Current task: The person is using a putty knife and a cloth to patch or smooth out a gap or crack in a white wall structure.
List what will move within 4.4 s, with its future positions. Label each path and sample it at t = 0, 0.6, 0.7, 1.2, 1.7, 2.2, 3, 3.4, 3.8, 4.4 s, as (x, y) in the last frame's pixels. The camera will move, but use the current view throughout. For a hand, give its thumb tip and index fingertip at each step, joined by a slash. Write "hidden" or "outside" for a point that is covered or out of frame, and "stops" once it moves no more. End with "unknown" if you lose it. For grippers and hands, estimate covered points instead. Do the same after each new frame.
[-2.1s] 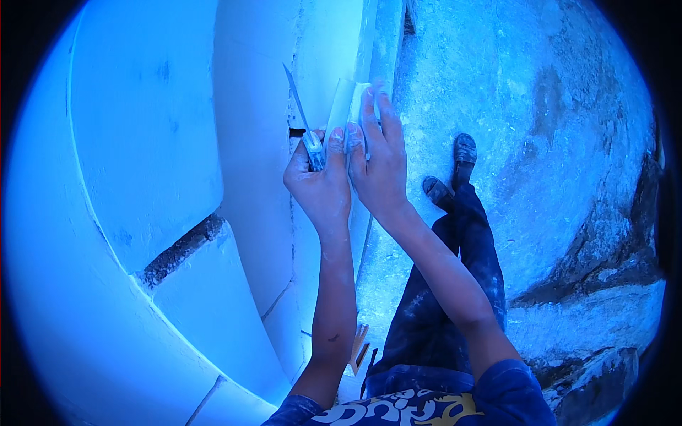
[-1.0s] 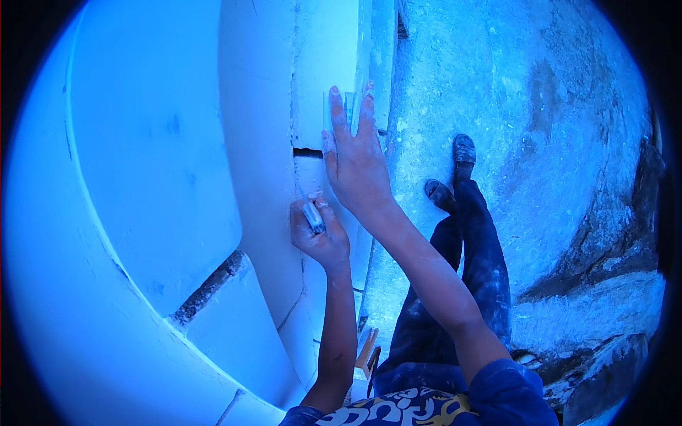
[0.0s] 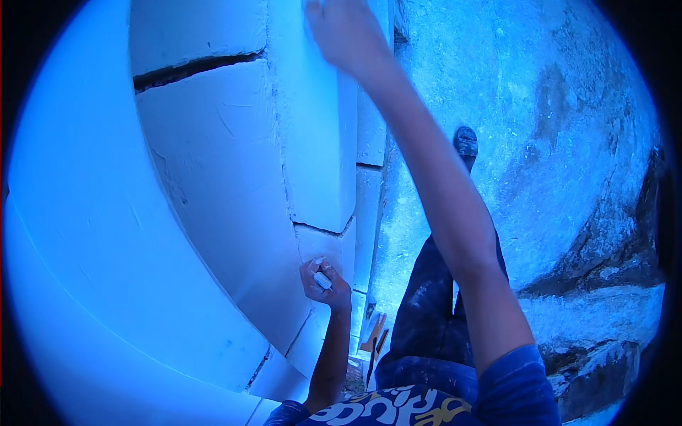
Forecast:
metal putty knife: (322, 280) (330, 286) (331, 282) (334, 284) (332, 282) (297, 321) (344, 292) (329, 197) (306, 172) (302, 178)
folded white foam cloth: hidden hidden hidden hidden (444, 62) (444, 95) (442, 127) (393, 188) (348, 181) (339, 179)
left hand: (327, 259)/(325, 261) (328, 264)/(326, 267) (329, 262)/(327, 265) (332, 265)/(330, 269) (329, 264)/(328, 268) (303, 310)/(293, 311) (346, 264)/(342, 265) (376, 208)/(358, 189) (321, 198)/(306, 180) (326, 196)/(317, 177)
right hand: (314, 5)/outside outside outside (327, 93)/(359, 47) (362, 24)/(370, 9) (436, 103)/(440, 96) (443, 125)/(447, 109) (405, 181)/(402, 185) (353, 178)/(354, 164) (345, 207)/(352, 174)

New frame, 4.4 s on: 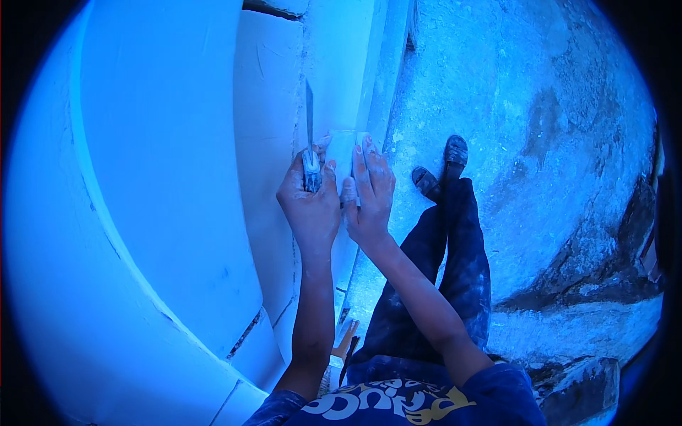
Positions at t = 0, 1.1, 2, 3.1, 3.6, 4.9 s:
metal putty knife: (310, 144) (303, 208) (340, 203) (344, 199) (340, 197) (342, 212)
folded white foam cloth: (345, 152) hidden outside outside outside (373, 199)
left hand: (332, 165)/(325, 145) (321, 187)/(311, 169) (325, 184)/(323, 180) (341, 189)/(326, 183) (348, 188)/(326, 182) (350, 232)/(339, 220)
right hand: (347, 181)/(359, 147) outside outside outside unknown

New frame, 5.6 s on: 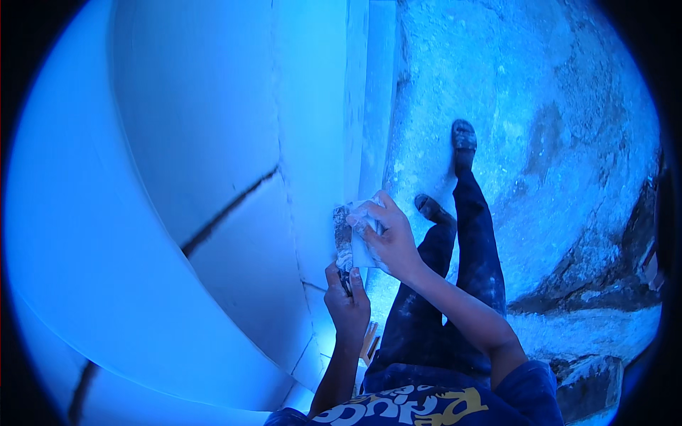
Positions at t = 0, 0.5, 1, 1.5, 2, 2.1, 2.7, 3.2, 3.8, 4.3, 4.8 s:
metal putty knife: (343, 247) (349, 122) (343, 127) (342, 31) outside (353, 10) (368, 154) (360, 315) (321, 296) stops
folded white foam cloth: (368, 232) (380, 104) (386, 113) (385, 38) outside (394, 20) (398, 152) (391, 281) (353, 269) (360, 263) (348, 278)
left hand: (353, 271)/(343, 258) (370, 148)/(356, 146) (370, 154)/(350, 152) (369, 57)/(349, 61) (370, 26)/(356, 34) (376, 45)/(361, 53) (385, 193)/(366, 186) (364, 329)/(357, 322) (330, 305)/(319, 298) stops
right hand: (359, 226)/(352, 214) (358, 70)/(363, 82) (360, 118)/(368, 97) (352, 39)/(368, 28) outside/(363, 4) (358, 20)/(369, 25) (373, 164)/(382, 158) (380, 292)/(389, 272) (334, 270)/(359, 238) (354, 273)/(364, 241) (343, 282)/(353, 257)

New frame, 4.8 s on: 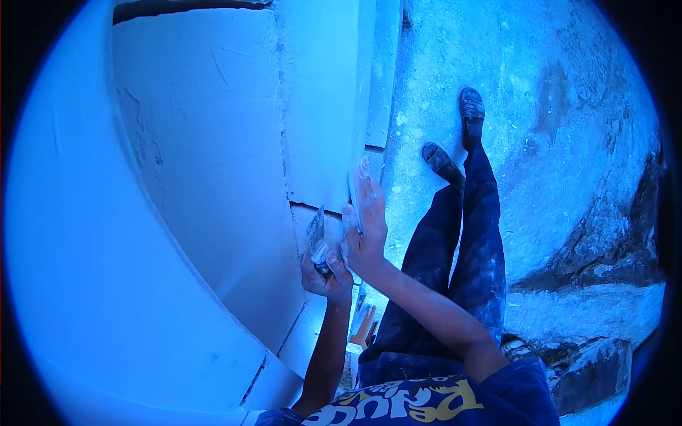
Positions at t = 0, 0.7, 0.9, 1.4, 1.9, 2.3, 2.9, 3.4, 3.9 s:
metal putty knife: (318, 242) (308, 246) (308, 244) (303, 240) (306, 243) (309, 279) (315, 274) (322, 260) (316, 268)
folded white foam cloth: (355, 197) (354, 174) (351, 109) (343, 170) (345, 206) (337, 211) (347, 102) (347, 76) (348, 152)
left hand: (329, 253)/(311, 249) (321, 257)/(309, 255) (322, 254)/(310, 252) (320, 253)/(303, 249) (320, 254)/(305, 251) (320, 262)/(305, 261) (326, 256)/(314, 248) (331, 251)/(318, 238) (329, 252)/(318, 239)
right hand: (348, 203)/(362, 164) (347, 173)/(346, 139) (345, 136)/(352, 93) (348, 185)/(353, 141) (340, 200)/(335, 165) (340, 202)/(334, 165) (342, 114)/(345, 65) (334, 111)/(341, 60) (343, 171)/(350, 125)

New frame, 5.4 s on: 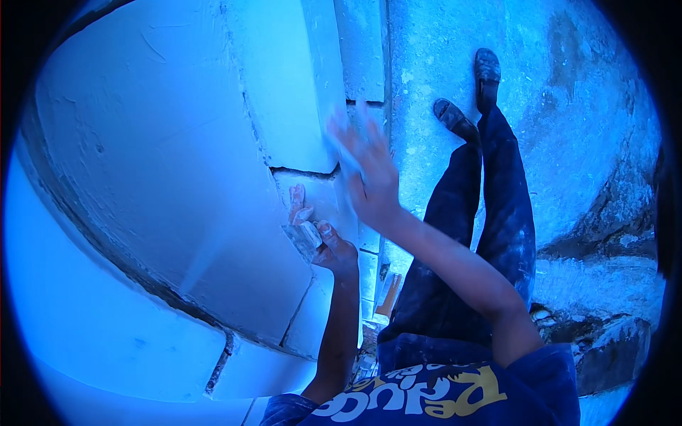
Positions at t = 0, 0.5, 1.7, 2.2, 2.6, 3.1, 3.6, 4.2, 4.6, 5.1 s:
metal putty knife: (306, 237) (304, 239) (287, 246) (269, 247) (263, 216) (263, 206) (253, 212) (255, 211) (261, 209) (258, 216)
folded white foam cloth: (343, 154) (336, 139) (339, 131) (335, 161) (341, 126) (344, 167) (339, 132) (337, 118) (346, 120) (345, 171)
left hand: (321, 221)/(313, 206) (320, 224)/(308, 209) (315, 226)/(302, 203) (303, 236)/(295, 210) (300, 192)/(285, 173) (299, 190)/(287, 172) (287, 194)/(279, 175) (290, 191)/(283, 169) (296, 193)/(287, 171) (294, 196)/(286, 173)
right hand: (354, 157)/(327, 119) (346, 155)/(323, 106) (354, 157)/(336, 108) (349, 175)/(330, 128) (346, 162)/(334, 108) (354, 176)/(333, 129) (352, 158)/(333, 107) (341, 139)/(333, 86) (346, 146)/(346, 98) (344, 166)/(346, 122)

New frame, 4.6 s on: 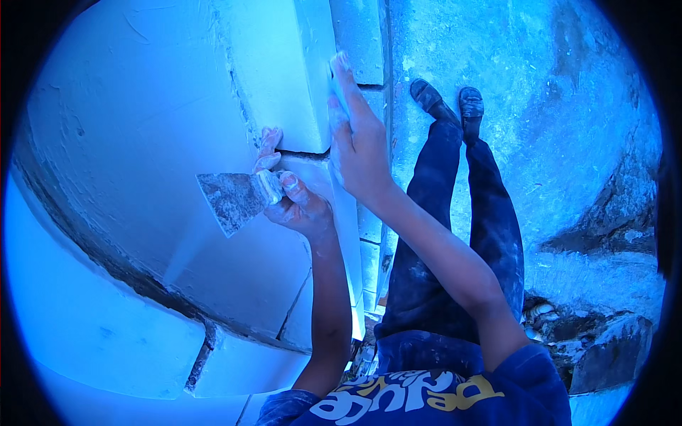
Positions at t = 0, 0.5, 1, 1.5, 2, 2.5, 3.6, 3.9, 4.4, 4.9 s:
metal putty knife: (249, 195) (246, 203) (249, 203) (276, 198) (297, 199) (322, 196) (354, 192) hidden hidden hidden
folded white foam cloth: (338, 101) (337, 154) (332, 44) (340, 70) outside hidden (357, 138) (364, 138) (351, 101) (355, 92)
left hand: (284, 177)/(276, 155) (283, 180)/(275, 158) (286, 179)/(276, 158) (290, 181)/(281, 163) (300, 184)/(281, 171) (319, 180)/(300, 172) (371, 187)/(350, 175) (379, 180)/(354, 172) (368, 162)/(352, 149) (373, 152)/(353, 139)
right hand: (339, 128)/(337, 78) (337, 149)/(337, 102) (339, 101)/(340, 53) (329, 72)/(326, 44) (320, 1)/outside unknown

